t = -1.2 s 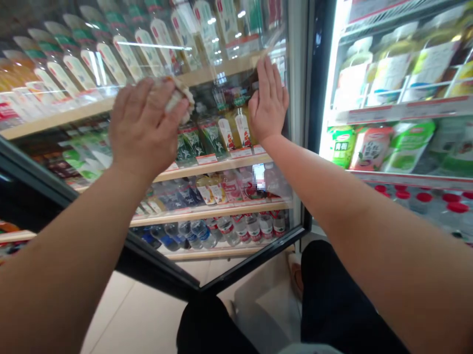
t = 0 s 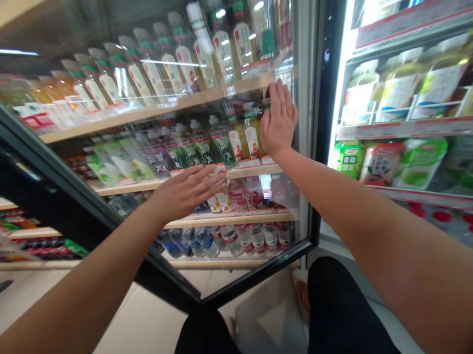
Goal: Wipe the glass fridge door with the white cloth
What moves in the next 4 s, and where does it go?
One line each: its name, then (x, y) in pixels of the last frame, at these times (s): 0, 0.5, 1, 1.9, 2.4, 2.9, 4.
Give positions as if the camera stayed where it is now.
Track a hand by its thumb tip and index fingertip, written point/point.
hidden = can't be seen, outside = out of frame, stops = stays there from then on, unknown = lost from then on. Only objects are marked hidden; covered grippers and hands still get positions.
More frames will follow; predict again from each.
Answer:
white cloth: (217, 175) (174, 124) (238, 150) (278, 167) (288, 158) (287, 136) (271, 82)
left hand: (195, 179)/(218, 172) (190, 160)/(205, 143) (227, 163)/(244, 153) unknown
right hand: (268, 114)/(269, 86) (270, 114)/(271, 86) (266, 114)/(267, 86) (270, 183)/(269, 165) (275, 164)/(277, 144) (278, 147)/(278, 125) (262, 109)/(260, 81)

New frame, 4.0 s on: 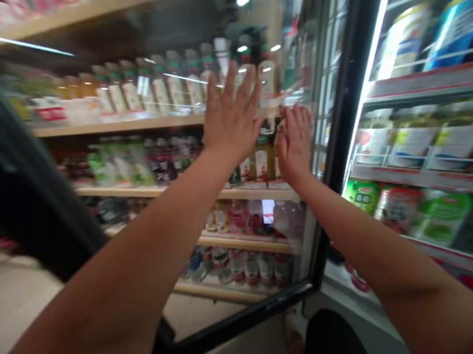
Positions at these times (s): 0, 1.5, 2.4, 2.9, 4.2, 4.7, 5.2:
white cloth: (294, 116) (202, 155) (183, 126) (223, 112) (297, 134) (294, 129) (248, 149)
left hand: (262, 118)/(260, 78) (138, 132)/(128, 84) (145, 131)/(134, 88) (145, 134)/(125, 82) unknown
right hand: (282, 139)/(282, 113) (189, 184)/(179, 157) (177, 162)/(152, 137) (216, 158)/(202, 130) (285, 154)/(283, 132) (283, 144)/(281, 123) (242, 169)/(227, 148)

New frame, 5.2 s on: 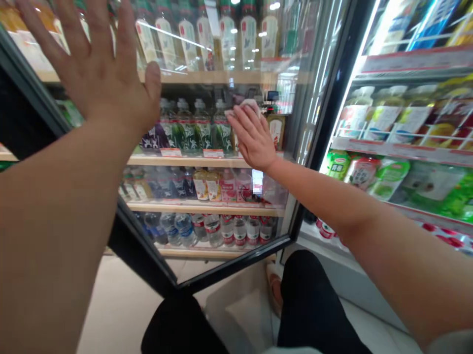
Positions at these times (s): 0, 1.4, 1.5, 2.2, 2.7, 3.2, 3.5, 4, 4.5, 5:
white cloth: (248, 110) (201, 69) (204, 97) (246, 111) (260, 150) (280, 165) (293, 155) (274, 167) (252, 170) (214, 157)
right hand: (242, 129)/(227, 108) (194, 109)/(175, 73) (197, 129)/(177, 102) (235, 148)/(225, 123) (248, 167)/(246, 145) (270, 175)/(273, 155) (284, 167)/(291, 148) (264, 178)/(268, 159) (243, 183)/(237, 164) (213, 178)/(195, 160)

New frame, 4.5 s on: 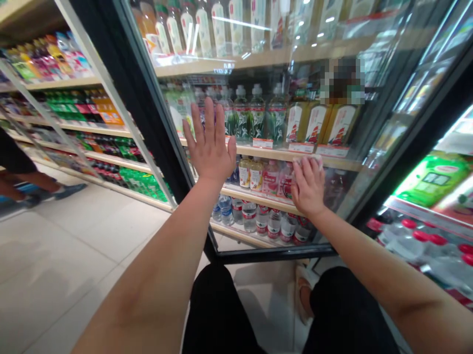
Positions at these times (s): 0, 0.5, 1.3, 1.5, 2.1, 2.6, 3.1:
white cloth: (310, 164) (272, 145) (246, 140) (251, 139) (268, 71) outside outside
left hand: (234, 137)/(222, 103) (236, 140)/(223, 110) (235, 150)/(250, 138) (258, 167)/(271, 152) (278, 98)/(290, 62) (273, 46)/outside (309, 37)/outside
right hand: (296, 177)/(295, 155) (267, 166)/(253, 146) (363, 20)/outside (351, 42)/outside (347, 44)/outside (350, 43)/outside (355, 43)/outside

